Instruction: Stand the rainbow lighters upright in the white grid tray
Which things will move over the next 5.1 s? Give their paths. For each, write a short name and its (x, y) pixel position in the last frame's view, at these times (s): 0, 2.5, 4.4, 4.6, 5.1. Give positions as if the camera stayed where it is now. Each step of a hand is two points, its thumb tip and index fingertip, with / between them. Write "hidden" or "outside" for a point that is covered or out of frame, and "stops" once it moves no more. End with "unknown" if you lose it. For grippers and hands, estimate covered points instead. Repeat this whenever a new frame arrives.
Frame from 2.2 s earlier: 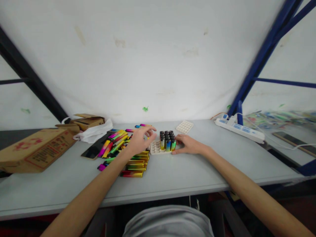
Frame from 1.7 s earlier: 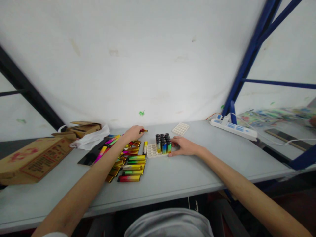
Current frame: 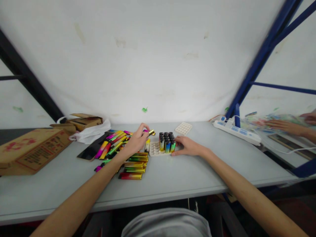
blue and gold lighter: (150, 133) (151, 135) (162, 147) stops
left hand: (151, 132)/(151, 132) (156, 135)/(156, 136) (128, 135)/(122, 138) (131, 137)/(128, 136) (133, 133)/(132, 132)

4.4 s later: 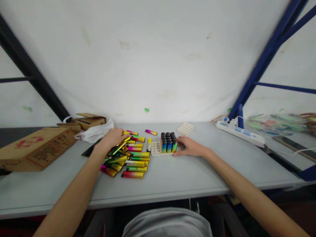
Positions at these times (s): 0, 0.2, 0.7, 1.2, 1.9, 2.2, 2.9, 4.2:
magenta and gold lighter: hidden hidden (132, 132) (145, 132) (151, 134) (150, 134) (148, 135) (158, 138)
left hand: (130, 134)/(125, 138) (134, 136)/(130, 136) (135, 133)/(134, 131) (152, 135)/(149, 134) (158, 136)/(156, 136) (155, 130)/(154, 137) (149, 127)/(149, 137) (155, 135)/(156, 132)

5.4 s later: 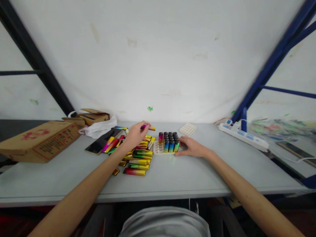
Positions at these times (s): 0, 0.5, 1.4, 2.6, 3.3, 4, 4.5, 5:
magenta and gold lighter: (148, 128) (149, 127) (150, 134) (160, 138) stops
green and gold lighter: hidden hidden (135, 132) (135, 132) (140, 134) (147, 124) (151, 130) (151, 133)
left hand: (151, 127)/(151, 127) (157, 126)/(152, 129) (152, 129)/(151, 137) (162, 140)/(165, 137) (145, 135)/(146, 134) (148, 127)/(149, 126) (159, 128)/(155, 133) (157, 131)/(150, 140)

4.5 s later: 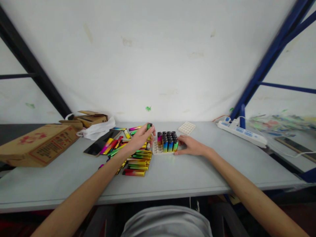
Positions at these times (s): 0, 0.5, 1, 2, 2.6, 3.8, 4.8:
green and gold lighter: (149, 130) (150, 133) (150, 133) (156, 138) (158, 138) stops
silver and gold lighter: (149, 144) (149, 144) (149, 144) (149, 144) (149, 144) (149, 144) (151, 131)
left hand: (157, 128)/(154, 133) (155, 131)/(149, 140) (158, 132)/(152, 141) (162, 139)/(163, 136) (161, 142)/(160, 136) (145, 138)/(142, 140) (152, 131)/(152, 128)

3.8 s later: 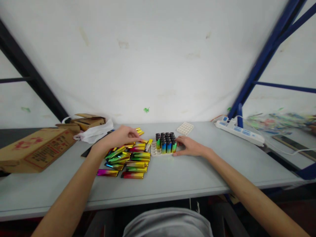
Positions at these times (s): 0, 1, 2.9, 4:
silver and gold lighter: (148, 145) (150, 133) (144, 131) (155, 144)
left hand: (143, 140)/(141, 142) (151, 133)/(150, 130) (150, 131)/(145, 136) (159, 144)/(155, 139)

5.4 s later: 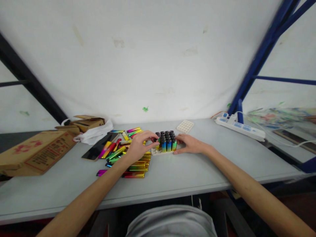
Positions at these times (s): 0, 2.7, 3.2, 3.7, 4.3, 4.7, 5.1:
blue and gold lighter: (118, 132) (118, 132) (118, 132) (118, 132) (120, 129) (122, 127) (135, 120)

